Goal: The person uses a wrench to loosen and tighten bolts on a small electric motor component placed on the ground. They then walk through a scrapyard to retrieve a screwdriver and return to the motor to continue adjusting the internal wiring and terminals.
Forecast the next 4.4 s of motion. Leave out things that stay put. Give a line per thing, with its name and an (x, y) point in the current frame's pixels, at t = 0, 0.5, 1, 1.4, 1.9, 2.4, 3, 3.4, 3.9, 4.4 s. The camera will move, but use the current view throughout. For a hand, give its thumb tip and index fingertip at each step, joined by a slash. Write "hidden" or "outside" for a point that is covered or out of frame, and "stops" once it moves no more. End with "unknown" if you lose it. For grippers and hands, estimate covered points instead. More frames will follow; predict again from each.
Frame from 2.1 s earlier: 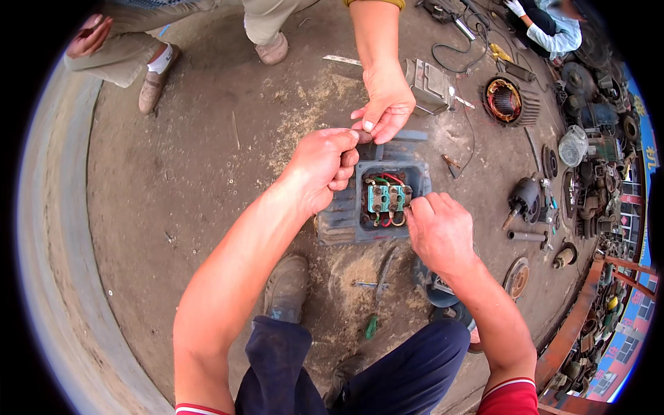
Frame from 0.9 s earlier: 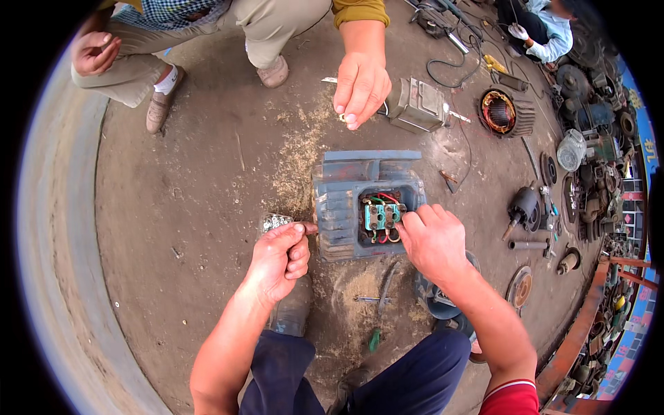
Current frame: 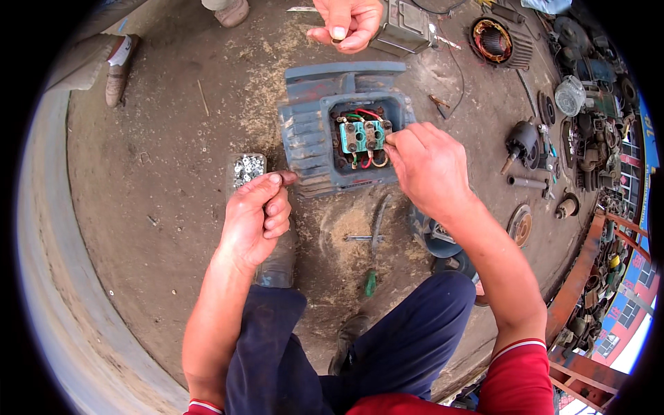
left hand: (275, 177)/(290, 179) (254, 171)/(282, 165) (236, 169)/(281, 160) (236, 172)/(282, 161) (231, 171)/(284, 162) (233, 175)/(280, 165) (228, 170)/(287, 159) (220, 177)/(287, 163) (224, 182)/(281, 169) (217, 181)/(276, 164)
right hand: (389, 150)/(399, 148) (389, 147)/(405, 147) (393, 144)/(406, 148) (392, 147)/(406, 147) (386, 142)/(407, 141) (396, 154)/(402, 143) (335, 204)/(338, 193) (281, 218)/(285, 210) (281, 220)/(286, 207) (289, 213)/(290, 201)

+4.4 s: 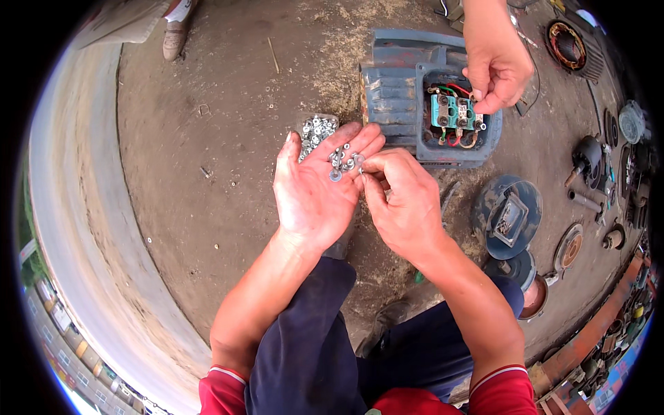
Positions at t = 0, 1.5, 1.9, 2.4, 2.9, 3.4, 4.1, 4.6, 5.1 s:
handful of silver nuts and washers: (343, 162) (350, 171) (348, 171) (345, 168) (344, 170) (347, 170) (348, 160) (355, 163) (363, 168)
small silver hex nut: (361, 170) (464, 132) (462, 121) (459, 124) (458, 125) hidden hidden (459, 121) (463, 124)
left hand: (290, 133)/(359, 125) (313, 136)/(363, 141) (311, 137)/(361, 142) (310, 135)/(360, 140) (310, 135)/(358, 140) (314, 135)/(361, 141) (279, 126)/(363, 121) (280, 127)/(372, 123) (298, 127)/(388, 130)
right hand: (366, 179)/(369, 166) (467, 142)/(473, 131) (466, 135)/(469, 124) (467, 133)/(466, 121) (469, 134)/(467, 122) (464, 135)/(473, 127) (472, 132)/(472, 123) (457, 137)/(464, 129) (373, 185)/(378, 171)

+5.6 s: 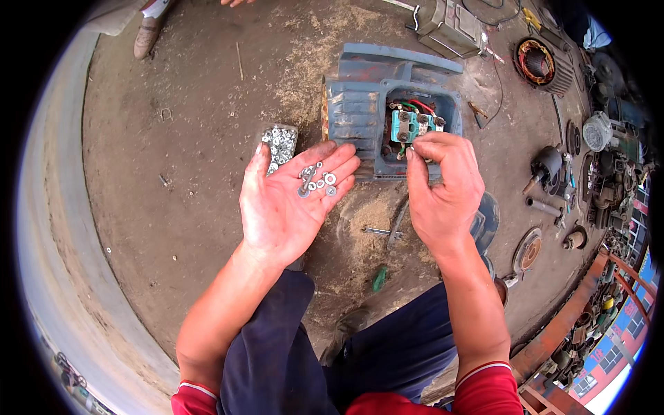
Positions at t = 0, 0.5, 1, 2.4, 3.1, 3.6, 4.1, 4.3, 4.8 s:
left hand: (260, 142)/(333, 142) (260, 142)/(332, 143) (260, 143)/(333, 143) (267, 142)/(335, 148) (333, 132)/(342, 132) (307, 145)/(320, 144) (315, 168)/(328, 165) stops
right hand: (413, 153)/(416, 148) (409, 146)/(410, 141) (411, 147)/(409, 135) (416, 159)/(412, 146) (430, 143)/(417, 130) (422, 148)/(412, 136) (422, 149)/(414, 136) (422, 150)/(413, 137) (417, 149)/(408, 138)

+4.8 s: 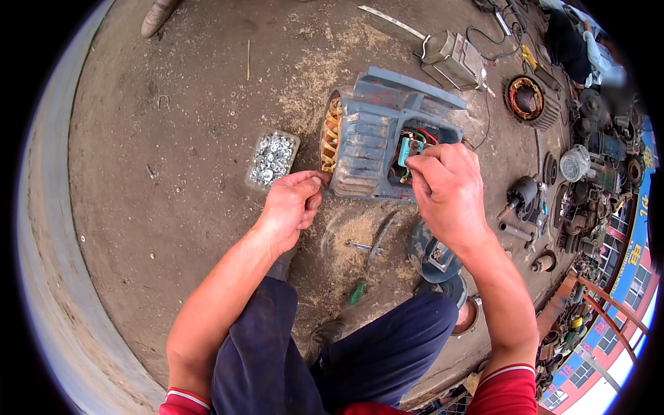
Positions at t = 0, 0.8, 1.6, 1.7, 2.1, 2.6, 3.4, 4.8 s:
handful of silver nuts and washers: hidden hidden hidden hidden hidden (296, 181) (322, 198) (316, 203)
small silver washer: hidden hidden hidden hidden hidden hidden (330, 181) (450, 169)
right hand: (417, 174)/(413, 164) (414, 174)/(424, 170) (415, 177)/(419, 169) (414, 177)/(421, 169) (410, 175)/(424, 170) (415, 169)/(421, 162) (338, 196)/(339, 178) (443, 176)/(449, 166)

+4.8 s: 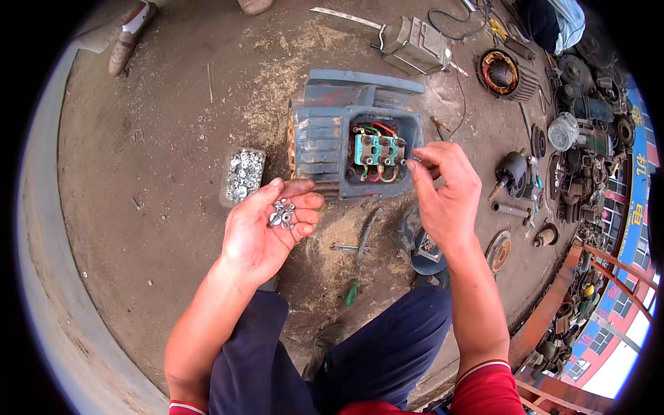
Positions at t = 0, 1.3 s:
left hand: (273, 179)/(309, 185) (257, 179)/(285, 185)
right hand: (409, 168)/(412, 156) (393, 155)/(402, 154)

